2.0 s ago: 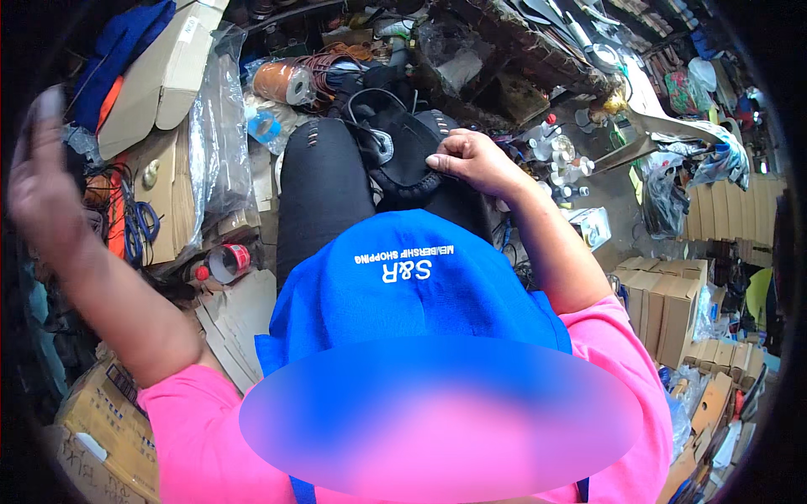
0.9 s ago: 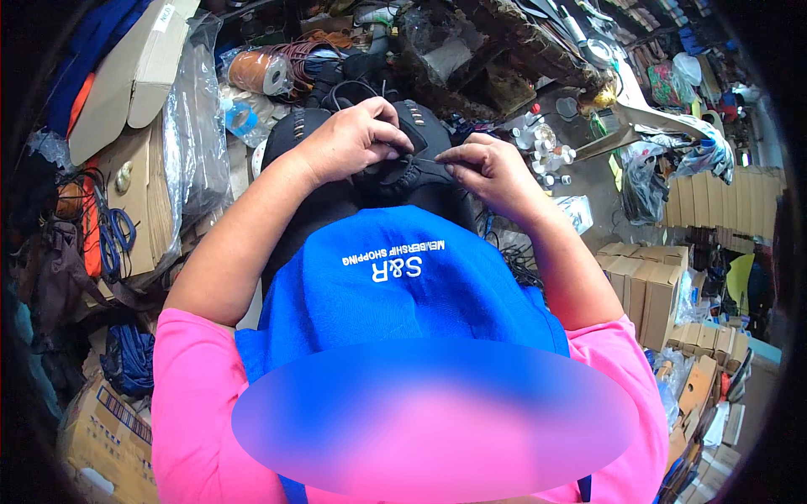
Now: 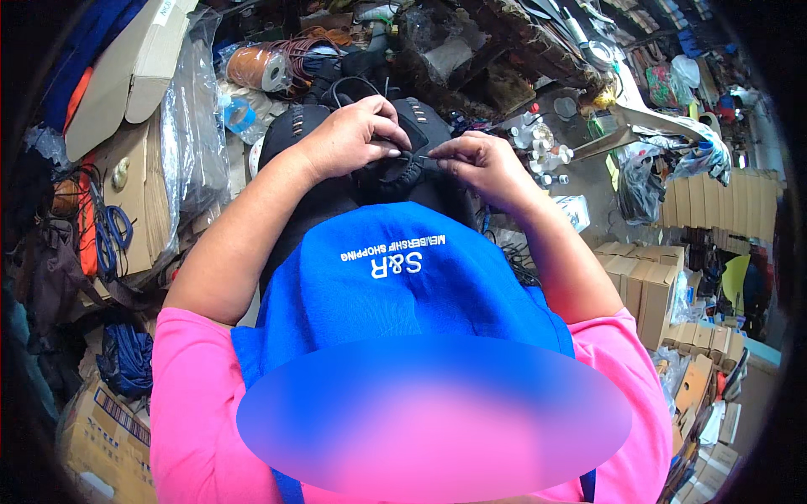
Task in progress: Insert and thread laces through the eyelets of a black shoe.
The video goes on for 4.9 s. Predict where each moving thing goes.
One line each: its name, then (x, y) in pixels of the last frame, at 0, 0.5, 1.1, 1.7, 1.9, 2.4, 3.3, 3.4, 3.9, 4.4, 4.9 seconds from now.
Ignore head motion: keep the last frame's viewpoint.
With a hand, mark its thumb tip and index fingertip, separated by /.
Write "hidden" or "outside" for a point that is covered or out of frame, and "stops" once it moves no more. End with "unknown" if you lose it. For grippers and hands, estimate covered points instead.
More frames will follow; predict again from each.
black shoe: (396, 159) (398, 159) (385, 148) (385, 143) (388, 144) (388, 143) (390, 143) (393, 139) (404, 141) stops
black lace with metal needle tips: (420, 156) (416, 155) (404, 162) (394, 157) (399, 163) (402, 164) (405, 161) (406, 159) (407, 163) (424, 164) (438, 146)
left hand: (388, 157)/(404, 146) (390, 158)/(406, 147) (350, 148)/(378, 135) (362, 166)/(367, 155) (373, 165)/(382, 153) (370, 165)/(381, 157) (369, 175)/(382, 157) (376, 172)/(385, 151) (390, 163)/(390, 157) stops
right hand: (446, 167)/(435, 155) (442, 162)/(430, 153) (435, 179)/(423, 163) (437, 189)/(419, 168) (440, 175)/(419, 163) (438, 165)/(419, 161) (430, 176)/(417, 158) (426, 172)/(414, 155) (418, 165)/(422, 163) (442, 177)/(440, 169) (469, 131)/(472, 123)

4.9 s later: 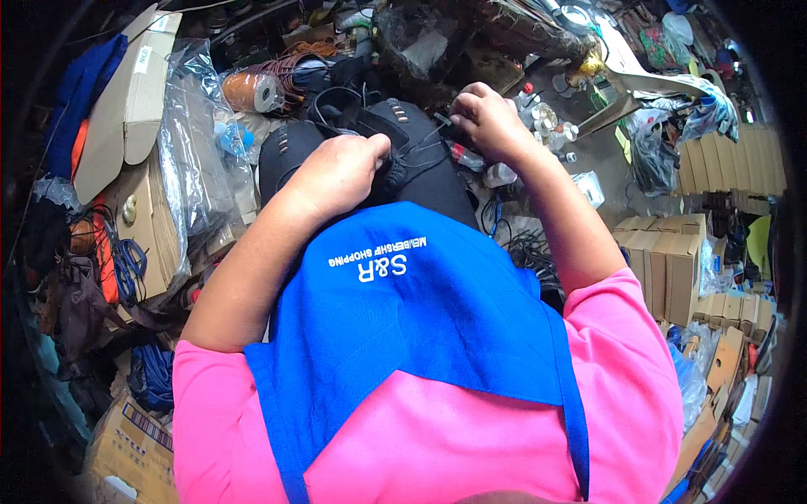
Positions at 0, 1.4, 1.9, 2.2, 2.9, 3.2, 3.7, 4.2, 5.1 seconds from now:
black shoe: (383, 139) (365, 143) (365, 143) (376, 160) (377, 163) (378, 163) (378, 157) (373, 144) (367, 145)
black lace with metal needle tips: (421, 141) (374, 158) (391, 157) (398, 152) (394, 163) (395, 166) (384, 164) (389, 164) (399, 163)
left hand: (373, 163)/(373, 156) (133, 175)/(141, 165) (314, 148)/(320, 128) (377, 158)/(384, 143) (379, 167)/(395, 156) (375, 172)/(401, 159) (370, 158)/(372, 141) (358, 188)/(352, 172) (240, 123)/(253, 136)
right hand: (451, 121)/(453, 112) (493, 172)/(502, 162) (446, 149)/(440, 137) (413, 148)/(411, 139) (415, 176)/(407, 165) (420, 172)/(405, 165) (420, 162)/(406, 159) (426, 163)/(437, 171) (524, 154)/(506, 150)

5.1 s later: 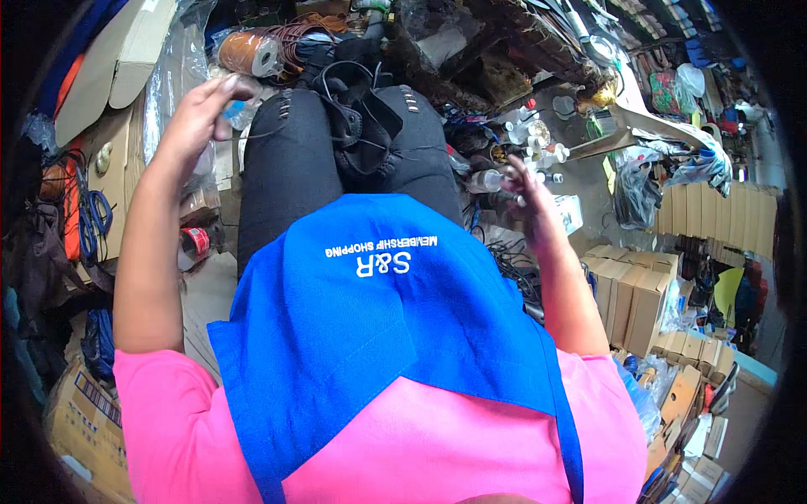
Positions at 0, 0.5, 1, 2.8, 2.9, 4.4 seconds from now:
black shoe: (366, 129) (364, 124) (360, 122) (363, 119) (357, 119) (346, 109)
black lace with metal needle tips: (396, 154) (360, 134) (350, 146) (351, 177) (342, 175) (330, 91)
left hand: (238, 80)/(248, 97) (336, 91)/(307, 83) (315, 93)/(306, 52) unknown
right hand: (523, 171)/(504, 162) (384, 151)/(401, 144) (381, 152)/(400, 166) (385, 158)/(401, 163) (384, 154)/(401, 159) (371, 128)/(389, 135)

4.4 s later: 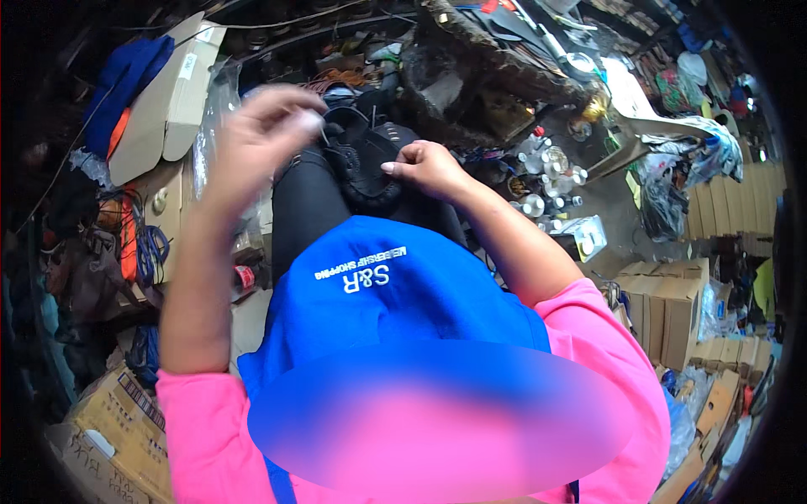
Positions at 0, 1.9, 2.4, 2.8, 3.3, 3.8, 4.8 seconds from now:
black shoe: (361, 159) (351, 169) (358, 172) (367, 183) stops
black lace with metal needle tips: (340, 146) (334, 199) (395, 189) (395, 178) stops
right hand: (384, 172)/(402, 177) (383, 183)/(406, 173) (414, 203)/(439, 200) (424, 183)/(417, 174) (423, 182)/(414, 175) (421, 183)/(407, 173) (410, 183)/(400, 179)

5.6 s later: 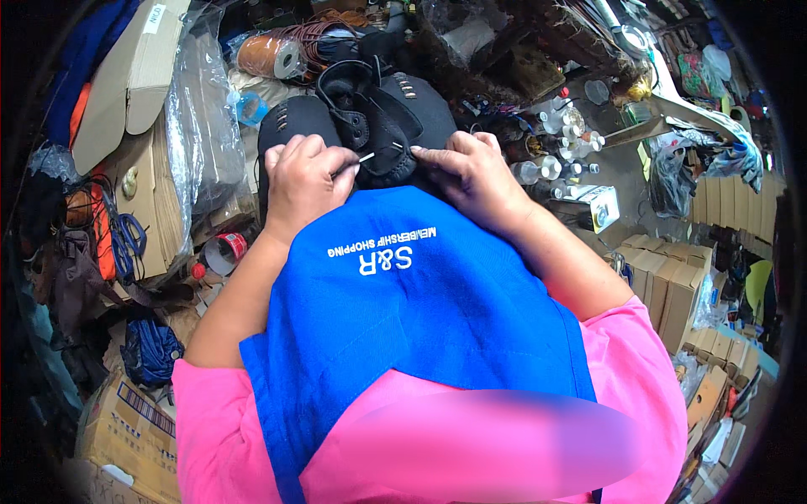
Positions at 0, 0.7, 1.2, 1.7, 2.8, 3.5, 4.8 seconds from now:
left hand: (344, 166)/(352, 157) (368, 158)/(384, 148) (371, 158)/(386, 148) (379, 155)/(391, 146) (364, 155)/(378, 145) (381, 152)/(391, 145) (370, 157)/(374, 149)
right hand: (441, 175)/(418, 154) (442, 150)/(419, 147) (439, 152)/(417, 145) (437, 155)/(418, 145) (441, 149)/(419, 145) (441, 152)/(418, 146) (432, 161)/(418, 142)

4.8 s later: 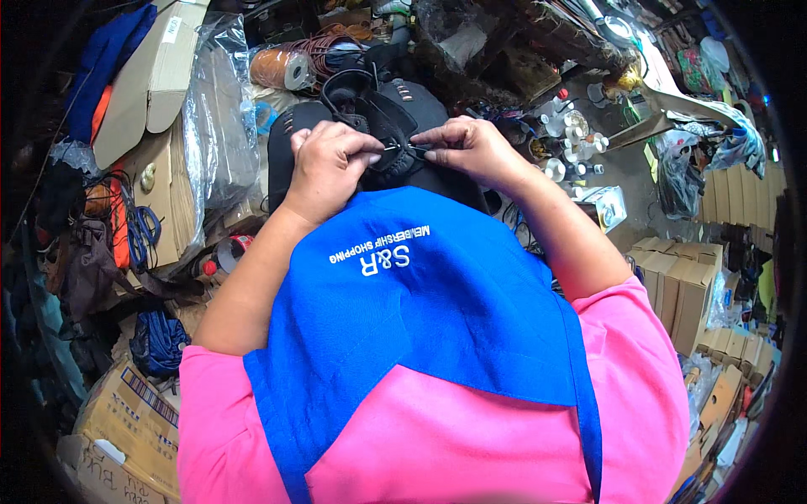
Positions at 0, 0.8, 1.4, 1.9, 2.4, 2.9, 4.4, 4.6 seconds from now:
black shoe: (381, 129) (391, 130) (393, 134) (392, 129) (388, 126) (377, 128) (388, 149) (392, 148)
black lace with metal needle tips: (403, 147) (404, 141) (403, 147) (425, 136) (427, 131) (412, 141) stops
left hand: (371, 156)/(374, 148) (379, 147)/(385, 137) (388, 148)/(388, 138) (384, 143)/(384, 135) (385, 145)/(383, 139) (260, 171)/(266, 161) (393, 142)/(395, 135) (396, 142)/(402, 136)
right hand: (430, 159)/(416, 142) (427, 148)/(415, 138) (415, 151)/(416, 145) (445, 153)/(453, 151) (459, 118)/(456, 107) (503, 142)/(498, 135) (433, 130)/(425, 125) (429, 143)/(424, 134)

